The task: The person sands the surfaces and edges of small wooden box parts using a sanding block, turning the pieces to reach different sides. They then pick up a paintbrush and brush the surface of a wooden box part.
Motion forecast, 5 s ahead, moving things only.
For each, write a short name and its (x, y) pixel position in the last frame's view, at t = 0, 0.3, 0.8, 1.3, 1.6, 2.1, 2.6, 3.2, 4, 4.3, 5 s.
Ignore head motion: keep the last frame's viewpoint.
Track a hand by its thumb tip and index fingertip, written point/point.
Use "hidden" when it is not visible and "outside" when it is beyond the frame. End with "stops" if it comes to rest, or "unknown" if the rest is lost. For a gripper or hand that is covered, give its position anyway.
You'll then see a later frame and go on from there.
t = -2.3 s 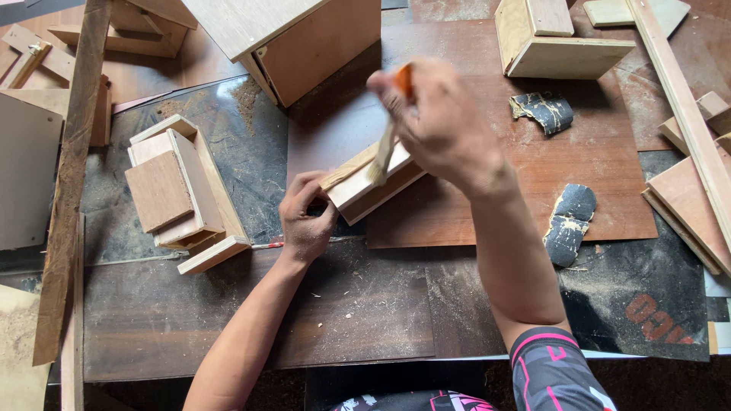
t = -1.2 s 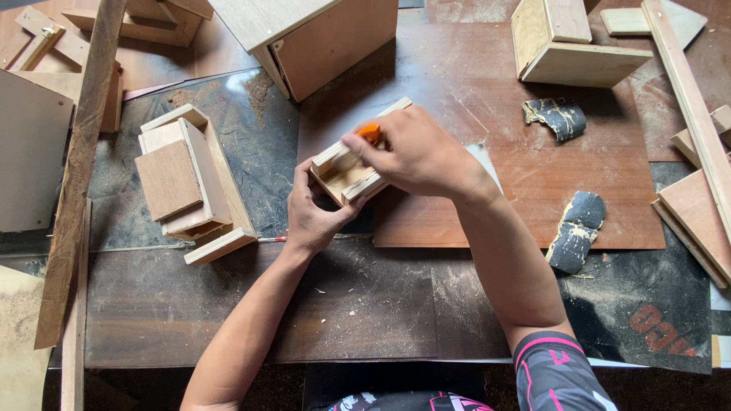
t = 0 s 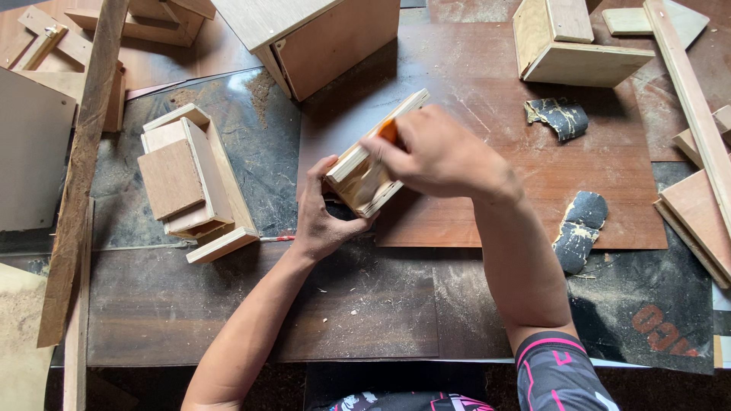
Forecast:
small U-shaped plywood box part: (368, 163) (377, 159) (371, 151) (358, 151) (365, 148) (359, 145) stops
paintbrush with orange-tipped handle: (376, 152) (418, 95) (401, 145) (389, 163) (441, 107) (439, 107) (367, 202) (353, 175) (367, 202) (383, 181) (394, 185)
left hand: (374, 220)/(337, 157) (373, 216)/(336, 155) (371, 208)/(328, 153) (362, 199)/(323, 156) (337, 184)/(316, 159) (326, 176)/(313, 162) (319, 169)/(309, 156) (307, 171)/(313, 163) (303, 162)/(315, 159) stops
right hand: (362, 139)/(383, 165) (404, 92)/(422, 114) (398, 118)/(420, 140) (389, 139)/(398, 158) (429, 103)/(446, 122) (423, 108)/(439, 139) (362, 201)/(363, 194) (364, 209)/(350, 192) (371, 206)/(354, 192) (388, 188)/(366, 175) (394, 189)/(379, 177)

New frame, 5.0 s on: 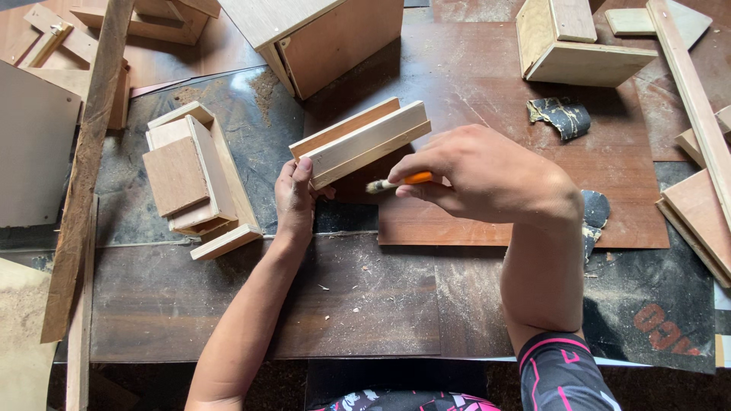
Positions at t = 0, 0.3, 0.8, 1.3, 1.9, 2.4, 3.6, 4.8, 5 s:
small U-shaped plywood box part: (360, 143) (357, 144) (354, 143) (356, 141) (357, 142) (361, 146) (369, 156) (367, 175) (371, 168)
paintbrush with orange-tipped handle: (397, 183) (396, 150) (402, 143) (428, 137) (442, 86) (452, 137) (396, 129) (415, 99) (386, 126)
left hand: (305, 162)/(315, 158) (307, 162)/(316, 157) (301, 162)/(315, 160) (304, 162)/(314, 159) (307, 164)/(314, 160) (305, 164)/(316, 160) (364, 214)/(318, 144) (356, 220)/(333, 163) (357, 221)/(334, 164)
right hand: (398, 187)/(383, 175) (402, 167)/(390, 151) (407, 161)/(394, 147) (425, 145)/(420, 140) (435, 98)/(433, 91) (445, 131)/(441, 133) (391, 107)/(392, 121) (403, 104)/(415, 130) (379, 123)/(393, 142)

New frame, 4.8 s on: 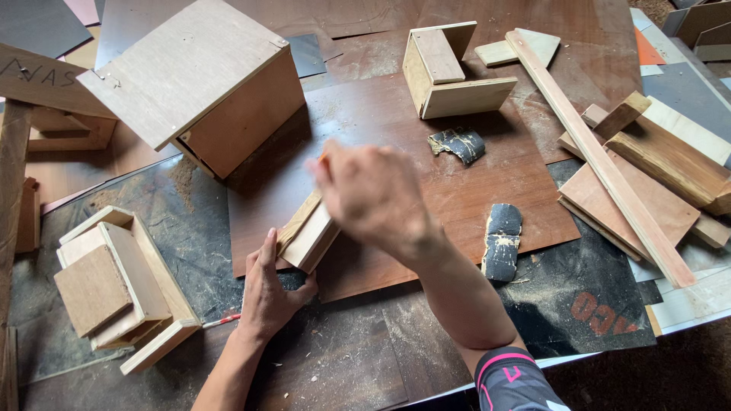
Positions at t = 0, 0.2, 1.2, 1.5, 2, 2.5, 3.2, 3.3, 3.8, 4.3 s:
small U-shaped plywood box part: (308, 232) (310, 224) (309, 226) (310, 228) (305, 229) (305, 230) (312, 224) (306, 225) (327, 193) (309, 223)
paintbrush with orange-tipped handle: (324, 160) (302, 190) (299, 172) (317, 146) (310, 169) (306, 184) (331, 142) (309, 178) (279, 204) (331, 149)
right hand: (313, 167)/(333, 186) (293, 190)/(314, 202) (301, 174)/(316, 190) (318, 151)/(326, 157) (296, 173)/(309, 180) (300, 187)/(313, 194) (318, 141)/(336, 152) (300, 181)/(322, 193) (271, 210)/(289, 221) (325, 147)/(343, 163)

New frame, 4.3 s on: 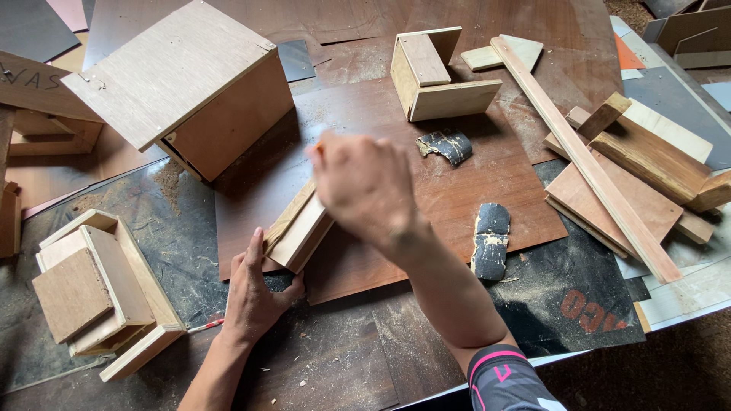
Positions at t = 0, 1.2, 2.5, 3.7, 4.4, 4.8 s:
small U-shaped plywood box part: (299, 226) (303, 221) (309, 224) (308, 222) (316, 210) (316, 208)
paintbrush with orange-tipped handle: (319, 150) (278, 200) (327, 156) (315, 162) (345, 137) (342, 114)
right hand: (312, 148)/(331, 165) (268, 202)/(291, 216) (311, 142)/(332, 157) (297, 156)/(312, 171) (333, 117)/(346, 136) (332, 112)/(344, 139)

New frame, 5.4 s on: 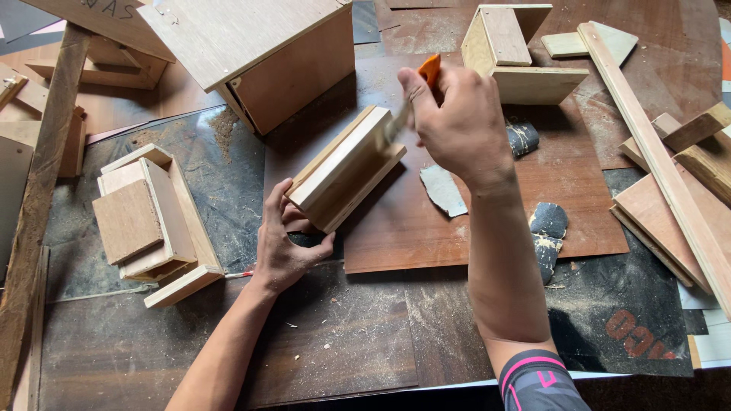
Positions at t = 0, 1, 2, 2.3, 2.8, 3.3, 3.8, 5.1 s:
small U-shaped plywood box part: (345, 169) (331, 180) (334, 179) (337, 180) (341, 173) (306, 197) (257, 211) (263, 197)
paintbrush with orange-tipped handle: (409, 103) (344, 151) (336, 180) (332, 180) (352, 155) (351, 144) (357, 215) (462, 148)
left hand: (330, 237)/(287, 178) (323, 217)/(287, 179) (339, 231)/(294, 178) (337, 232)/(292, 178) (336, 230)/(288, 176) (287, 222)/(229, 183) (292, 262)/(208, 200) (305, 228)/(222, 194)
right hand: (408, 71)/(412, 95) (347, 133)/(354, 154) (348, 149)/(360, 149) (348, 143)/(363, 145) (372, 138)/(392, 138) (374, 136)/(382, 125) (389, 199)/(376, 183) (489, 112)/(525, 128)

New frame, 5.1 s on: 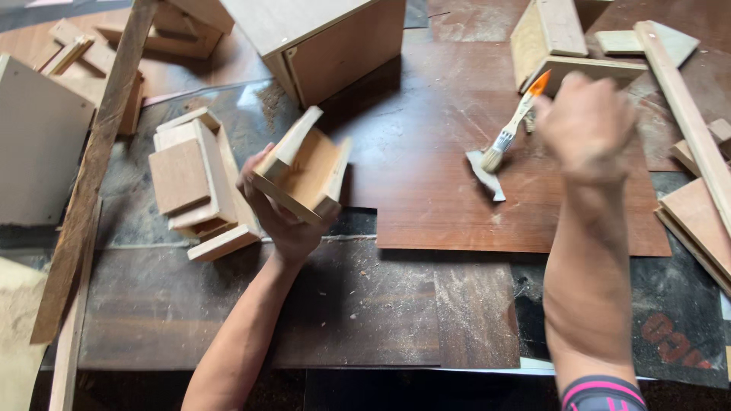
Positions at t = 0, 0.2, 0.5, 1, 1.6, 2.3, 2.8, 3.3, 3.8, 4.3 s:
small U-shaped plywood box part: (303, 169) (331, 168) (351, 200) (372, 148) (344, 162) (347, 177) (359, 161) (365, 181) (366, 167) (351, 192)
small gray-backed piece of sandpaper: (487, 177) (481, 168) (475, 171) (455, 164) (335, 159) (351, 130) (330, 188) (366, 118) (337, 193) (351, 145)
left hand: (339, 203)/(265, 162) (372, 215)/(316, 168) (386, 252)/(348, 166) (396, 192)/(364, 100) (349, 203)/(345, 116) (345, 212)/(360, 158) (354, 220)/(356, 159) (362, 221)/(361, 153) (363, 210)/(354, 151) (355, 221)/(369, 167)
right hand: (534, 104)/(570, 123) (469, 185)/(496, 183) (481, 166)/(485, 175) (442, 150)/(449, 152) (385, 177)/(346, 171) (388, 163)/(346, 166) (382, 192)/(338, 196) (387, 163)/(352, 160) (384, 202)/(349, 207) (387, 173)/(349, 175)

